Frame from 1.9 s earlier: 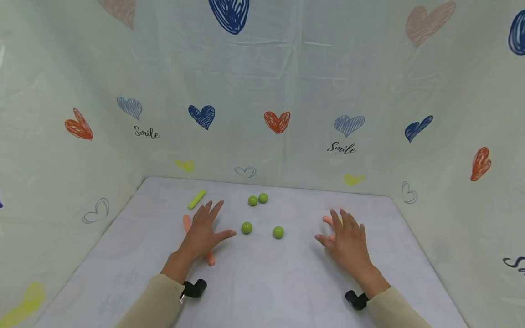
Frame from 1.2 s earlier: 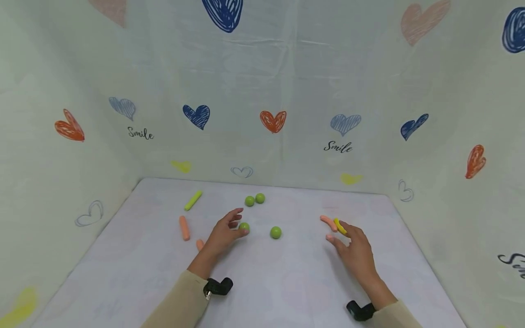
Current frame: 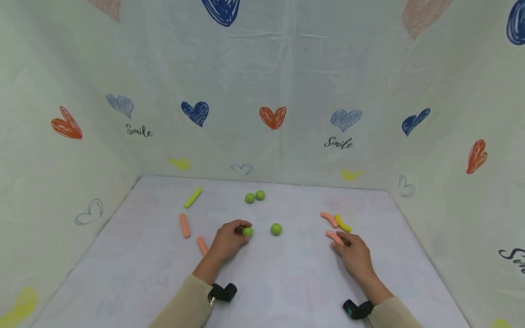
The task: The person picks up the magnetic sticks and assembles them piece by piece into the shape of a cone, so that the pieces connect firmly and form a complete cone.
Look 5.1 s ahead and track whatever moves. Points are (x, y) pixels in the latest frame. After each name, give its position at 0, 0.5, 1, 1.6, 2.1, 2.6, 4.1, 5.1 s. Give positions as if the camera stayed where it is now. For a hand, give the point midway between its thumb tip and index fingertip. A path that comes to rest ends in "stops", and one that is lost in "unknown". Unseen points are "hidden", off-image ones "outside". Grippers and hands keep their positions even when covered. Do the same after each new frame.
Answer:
green magnetic ball: (248, 232) (247, 233) (258, 241) (268, 246) (268, 247) (268, 247) (272, 252) (272, 253)
curved pink magnetic stick: (335, 237) (333, 241) (329, 241) (292, 247) (282, 249) (275, 265) (258, 256) (258, 256)
left hand: (247, 234) (248, 237) (256, 243) (267, 250) (267, 250) (265, 250) (262, 261) (261, 262)
right hand: (335, 240) (333, 243) (327, 243) (287, 249) (278, 252) (273, 260) (300, 251) (331, 229)

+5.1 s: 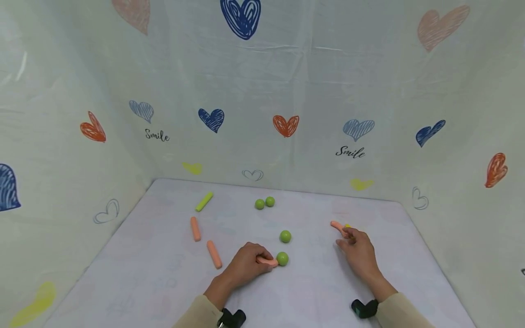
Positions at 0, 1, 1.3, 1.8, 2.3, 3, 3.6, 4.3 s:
green magnetic ball: (282, 259) (283, 259) (282, 259) (283, 259) (283, 260) (283, 259) (283, 260) (292, 263)
curved pink magnetic stick: (267, 261) (268, 262) (269, 262) (268, 262) (269, 262) (269, 262) (268, 262) (278, 266)
curved pink magnetic stick: (340, 227) (337, 227) (336, 228) (336, 227) (328, 225) (327, 224) (327, 227) (309, 246)
left hand: (271, 267) (271, 267) (271, 267) (271, 267) (271, 267) (272, 266) (271, 267) (281, 272)
right hand: (341, 238) (338, 233) (342, 233) (337, 230) (324, 225) (322, 226) (326, 223) (308, 244)

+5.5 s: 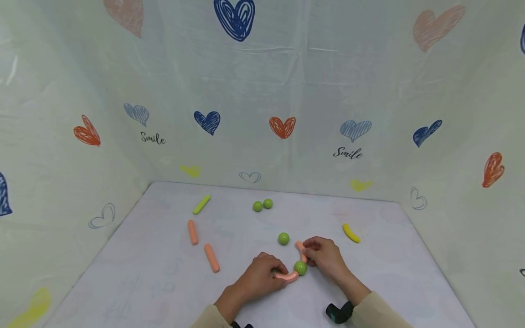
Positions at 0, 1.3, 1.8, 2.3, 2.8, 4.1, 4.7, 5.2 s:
left hand: (287, 283) (288, 284) (282, 269) (277, 246) (286, 245) (285, 245) (284, 242) (280, 241)
right hand: (301, 251) (299, 265) (301, 266) (301, 267) (301, 267) (302, 267) (301, 265) (296, 264)

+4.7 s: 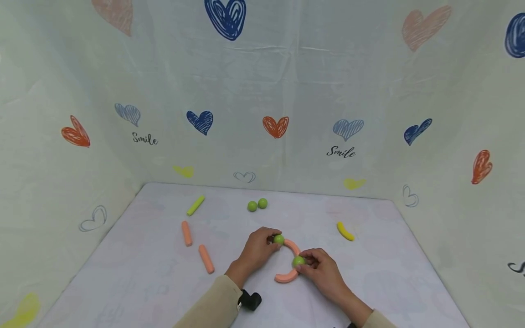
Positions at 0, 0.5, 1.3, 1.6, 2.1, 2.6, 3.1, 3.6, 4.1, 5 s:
green magnetic ball: (299, 262) (295, 260) (293, 261) (289, 262) (279, 262) (277, 262) (277, 261) (275, 260) (266, 252) (267, 255)
green magnetic ball: (279, 240) (278, 237) (277, 235) (281, 235) (286, 236) (289, 237) (288, 237) (288, 237) (293, 243) (291, 251)
curved pink magnetic stick: (286, 278) (281, 274) (279, 272) (275, 269) (265, 261) (264, 259) (263, 259) (262, 256) (259, 238) (261, 235)
curved pink magnetic stick: (293, 246) (292, 245) (290, 243) (291, 245) (291, 248) (291, 250) (290, 253) (289, 254) (282, 256) (279, 260)
left hand: (278, 242) (275, 240) (279, 276) (272, 273) (260, 262) (262, 260) (265, 264) (264, 261) (258, 248) (276, 262)
right hand: (295, 264) (291, 263) (288, 262) (287, 263) (280, 266) (281, 265) (294, 242) (287, 236) (294, 246) (291, 252)

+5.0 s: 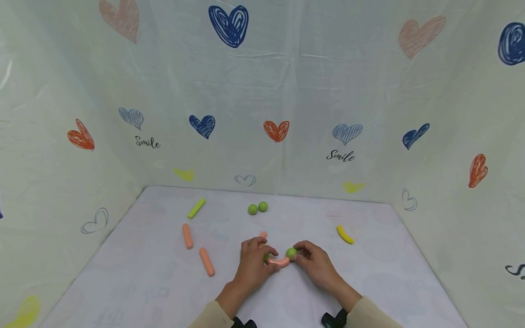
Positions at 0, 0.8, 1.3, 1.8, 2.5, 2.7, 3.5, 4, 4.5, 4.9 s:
curved yellow magnetic stick: (345, 236) (345, 236) (345, 236) (343, 231) (342, 234) (339, 235) (342, 231) (335, 228) (333, 228) (331, 228)
right hand: (291, 255) (289, 258) (298, 250) (340, 230) (340, 236) (339, 237) (338, 231) (334, 229) stops

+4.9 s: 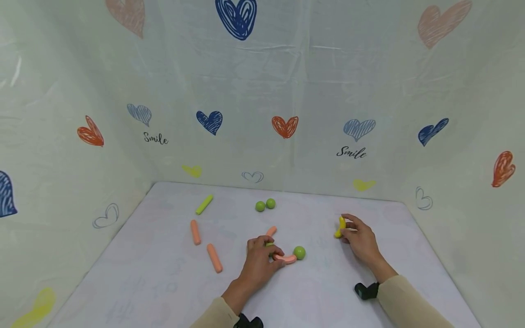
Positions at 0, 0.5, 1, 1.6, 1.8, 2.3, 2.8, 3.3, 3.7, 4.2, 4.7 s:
green magnetic ball: (270, 248) (270, 248) (270, 249) (270, 248) (270, 249) (270, 257) stops
curved pink magnetic stick: (271, 232) (271, 233) (271, 232) (271, 232) (270, 232) (269, 236) (268, 239) stops
curved yellow magnetic stick: (340, 227) (323, 231) (303, 234) (299, 236) (300, 235) (297, 237) stops
left hand: (283, 263) (283, 262) (283, 262) (283, 262) (283, 261) (280, 263) (276, 262) (275, 261) (271, 252) (260, 220) (257, 201)
right hand: (342, 225) (323, 229) (303, 231) (300, 234) (300, 234) (298, 238) (299, 243) (298, 247) (296, 254) stops

